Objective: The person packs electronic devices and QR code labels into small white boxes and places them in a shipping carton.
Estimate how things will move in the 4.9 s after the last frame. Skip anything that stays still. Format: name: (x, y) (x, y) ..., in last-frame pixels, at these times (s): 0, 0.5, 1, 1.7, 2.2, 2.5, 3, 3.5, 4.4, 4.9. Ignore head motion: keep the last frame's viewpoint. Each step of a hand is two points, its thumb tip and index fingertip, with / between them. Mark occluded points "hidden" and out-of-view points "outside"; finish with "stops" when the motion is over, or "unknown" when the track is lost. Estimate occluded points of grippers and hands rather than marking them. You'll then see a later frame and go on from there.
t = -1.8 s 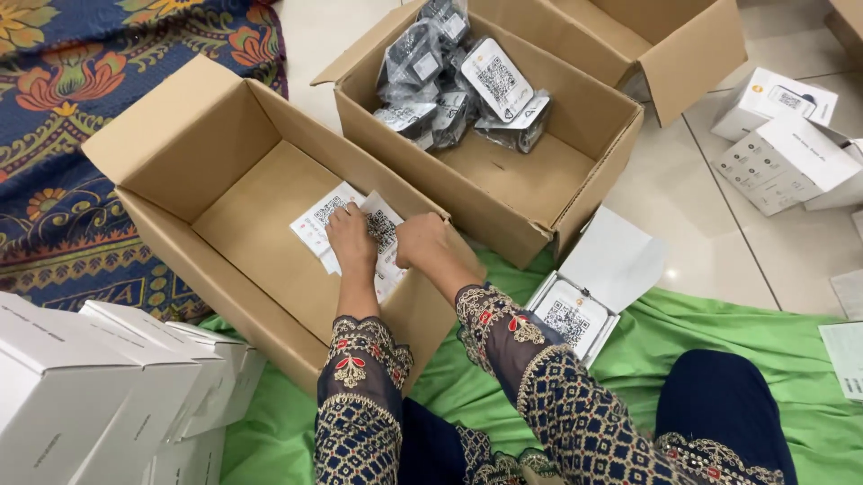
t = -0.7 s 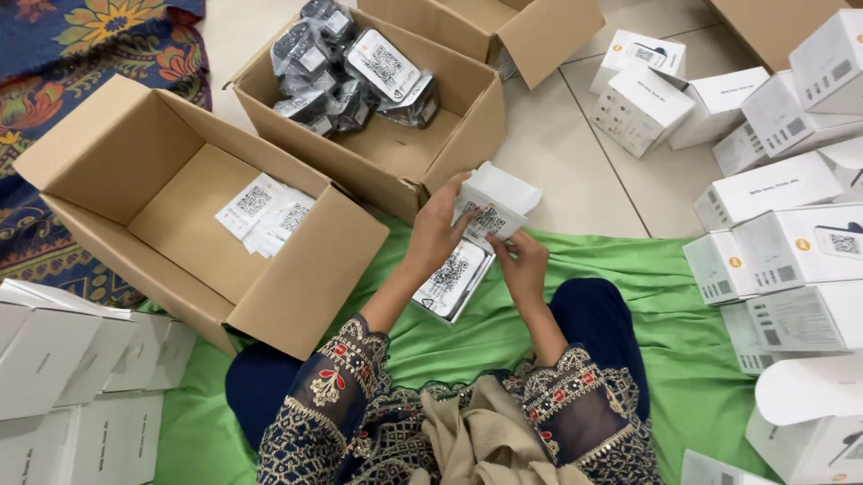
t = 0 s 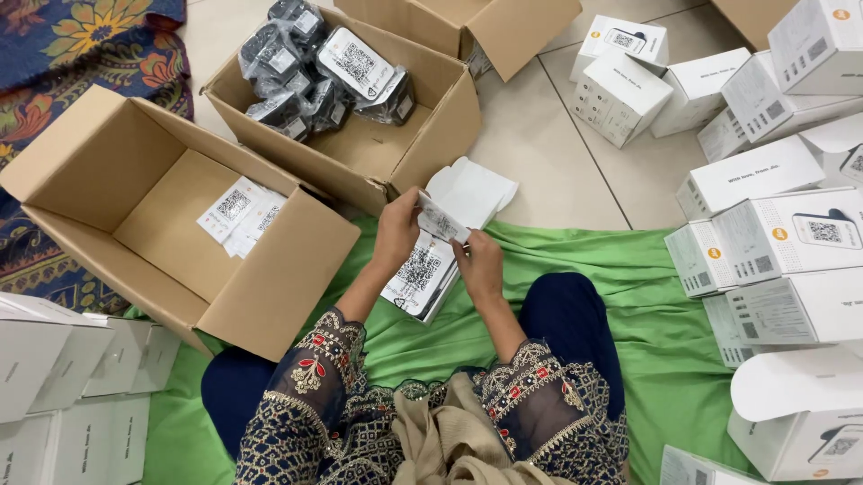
left hand: (415, 210)/(424, 197) (414, 223)/(422, 213) (429, 219)/(429, 207) (426, 223)/(428, 217) (419, 227)/(425, 221) (430, 226)/(426, 220) (426, 227)/(427, 220) (426, 228)/(428, 223) (414, 221)/(432, 207) (426, 184)/(432, 200)
right hand: (451, 241)/(456, 235) (454, 242)/(458, 239) (456, 244)/(460, 239) (457, 246)/(459, 241) (450, 245)/(457, 244) (456, 241)/(461, 236) (450, 247)/(459, 240) (453, 252)/(459, 247) (496, 216)/(499, 224) (535, 228)/(499, 217)

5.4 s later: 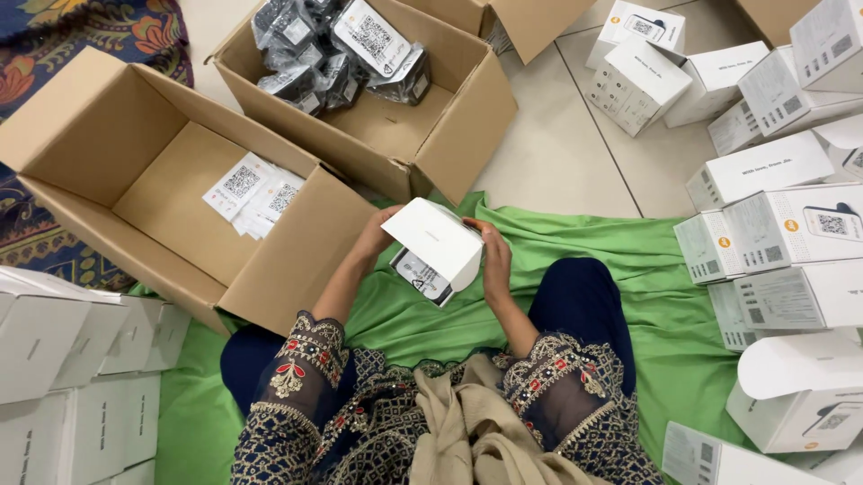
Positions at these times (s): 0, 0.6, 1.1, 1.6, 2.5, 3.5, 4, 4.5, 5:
small white product box: (433, 252) (438, 252) (436, 254) (439, 253) (428, 258) (432, 279) (440, 276) (438, 254) (438, 243)
left hand: (407, 216)/(420, 210) (413, 230)/(421, 224) (409, 234)/(416, 228) (411, 236)/(417, 230) (398, 238)/(407, 230) (425, 270)/(412, 248) (419, 252)/(421, 245) (406, 207)/(407, 209) (409, 192)/(416, 198)
right hand: (487, 229)/(467, 221) (503, 227)/(484, 215) (492, 238)/(490, 221) (479, 257)/(481, 226) (480, 244)/(470, 224) (459, 272)/(492, 234) (468, 260)/(471, 260) (481, 210)/(468, 214) (478, 195)/(469, 205)

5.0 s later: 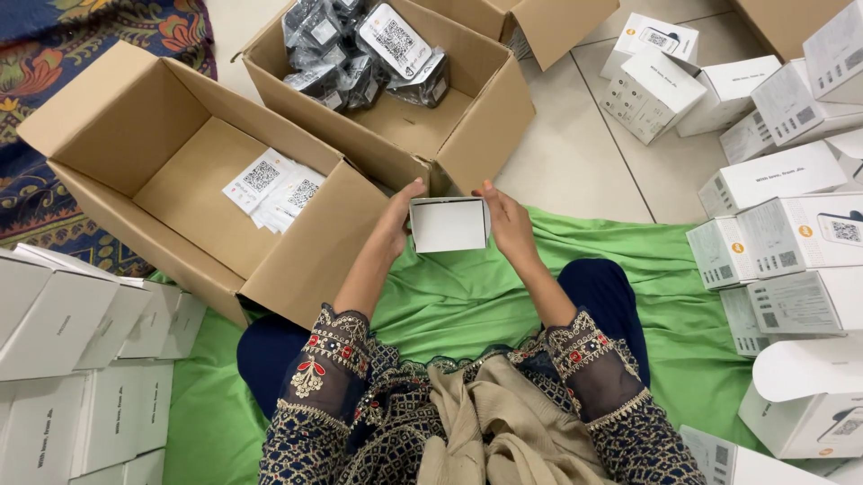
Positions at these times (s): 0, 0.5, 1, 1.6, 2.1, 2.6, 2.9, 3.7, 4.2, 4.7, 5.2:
small white product box: (448, 225) (446, 214) (442, 214) (444, 207) (447, 214) (443, 241) (446, 242) (214, 200) (241, 139) (72, 223) (131, 272)
cardboard carton of QR labels: (208, 189) (208, 189) (208, 189) (208, 189) (208, 189) (208, 189) (208, 189) (181, 174) (223, 151) (257, 147) (257, 147)
left hand: (420, 182)/(425, 190) (411, 162)/(417, 175) (409, 168)/(418, 180) (418, 205)/(422, 180) (433, 172)/(404, 143) (419, 214)/(416, 214) (418, 226)/(434, 232) (193, 237)/(164, 224) (231, 173)/(193, 167) (96, 254)/(30, 268) (176, 291)/(137, 271)
right hand: (488, 183)/(477, 196) (481, 165)/(482, 195) (474, 168)/(480, 193) (470, 203)/(470, 176) (442, 188)/(471, 159) (464, 219)/(461, 212) (491, 230)/(477, 213) (307, 228)/(303, 211) (346, 190)/(329, 163) (154, 255)/(117, 171) (183, 274)/(147, 249)

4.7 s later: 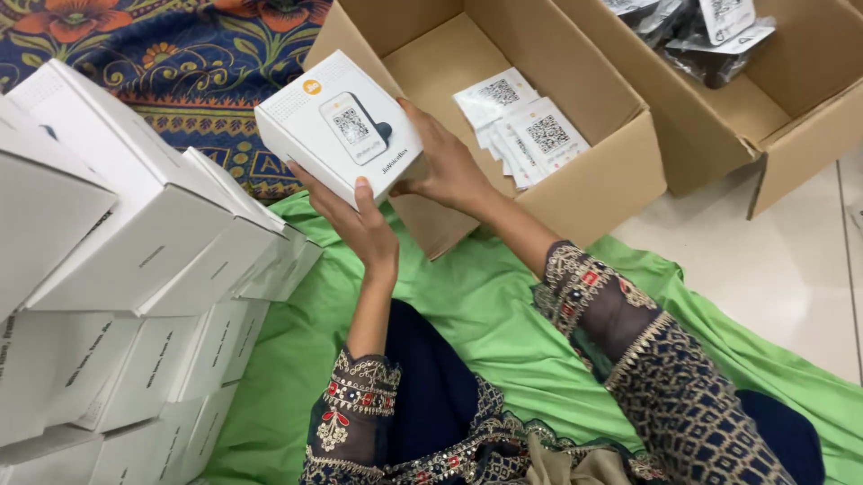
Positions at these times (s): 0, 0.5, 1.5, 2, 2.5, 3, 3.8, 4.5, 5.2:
small white product box: (337, 131) (317, 182) (335, 186) stops
small white product box: outside outside outside outside (836, 227) (601, 285) (603, 295) (632, 305) (651, 322)
left hand: (361, 182)/(291, 164) (352, 221)/(330, 186) (595, 200)/(607, 162) outside/(860, 197) outside/(814, 225) (594, 287)/(580, 264) (576, 313)/(571, 284) (588, 318)/(587, 291) (655, 339)/(600, 267)
right hand: (391, 197)/(406, 98) (363, 207)/(346, 169) (610, 205)/(616, 171) outside outside (621, 353)/(641, 318) (647, 352)/(680, 311) (643, 352)/(662, 342) (731, 299)/(759, 298)

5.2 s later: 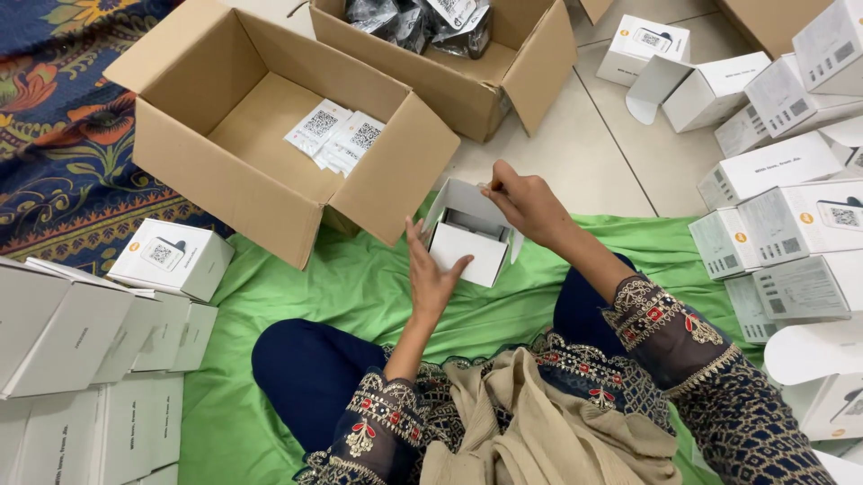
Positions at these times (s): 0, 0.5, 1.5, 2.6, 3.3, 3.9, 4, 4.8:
small white product box: (469, 245) (467, 239) (467, 230) (466, 210) stops
plastic-wrapped device with QR code: (378, 20) (378, 20) (378, 20) (378, 20) (350, 42) (446, 5) outside (500, 36)
cardboard carton of wrapped devices: (442, 54) (442, 54) (442, 54) (435, 15) (423, 17) (439, 5) (454, 7) (471, 38)
left hand: (471, 255)/(403, 218) (454, 270)/(422, 230) (461, 280)/(423, 226) (454, 53)/(436, 71) (366, 60)/(369, 36) (435, 23)/(443, 14) (460, 17)/(462, 13) (487, 64)/(459, 61)
right hand: (482, 194)/(499, 184) (495, 134)/(506, 122) (458, 268)/(453, 215) (462, 92)/(459, 87) (465, 106)/(458, 97) (512, 79)/(515, 57) (537, 75)/(536, 48) (512, 50)/(518, 39)

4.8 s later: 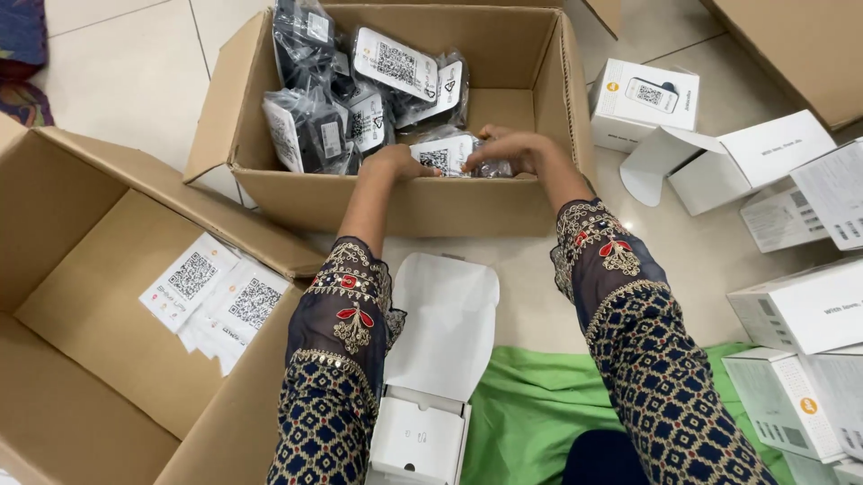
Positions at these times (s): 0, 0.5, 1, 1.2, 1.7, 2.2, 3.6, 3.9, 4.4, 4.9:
small white product box: (419, 428) (419, 428) (419, 428) (419, 428) (419, 428) (419, 428) (419, 428) (419, 428) (433, 434) (431, 415)
plastic-wrapped device with QR code: (452, 155) (443, 162) (468, 209) (463, 316) (427, 443) (436, 433) (433, 406) (432, 437) (430, 444) (430, 423)
left hand: (441, 179)/(406, 167) (434, 185)/(414, 155) (396, 183)/(407, 159) (401, 233)/(426, 233) (429, 323)/(436, 319) (432, 315)/(424, 303) (418, 344)/(411, 336) (418, 367)/(413, 357) (416, 378)/(403, 354) (412, 360)/(390, 337)
right hand: (469, 171)/(477, 140) (449, 190)/(463, 144) (510, 213)/(489, 189) (492, 314)/(490, 238) (450, 367)/(434, 358) (453, 415)/(453, 412) (451, 361)/(467, 352) (444, 388)/(465, 373) outside/(457, 392) (430, 469)/(452, 382)

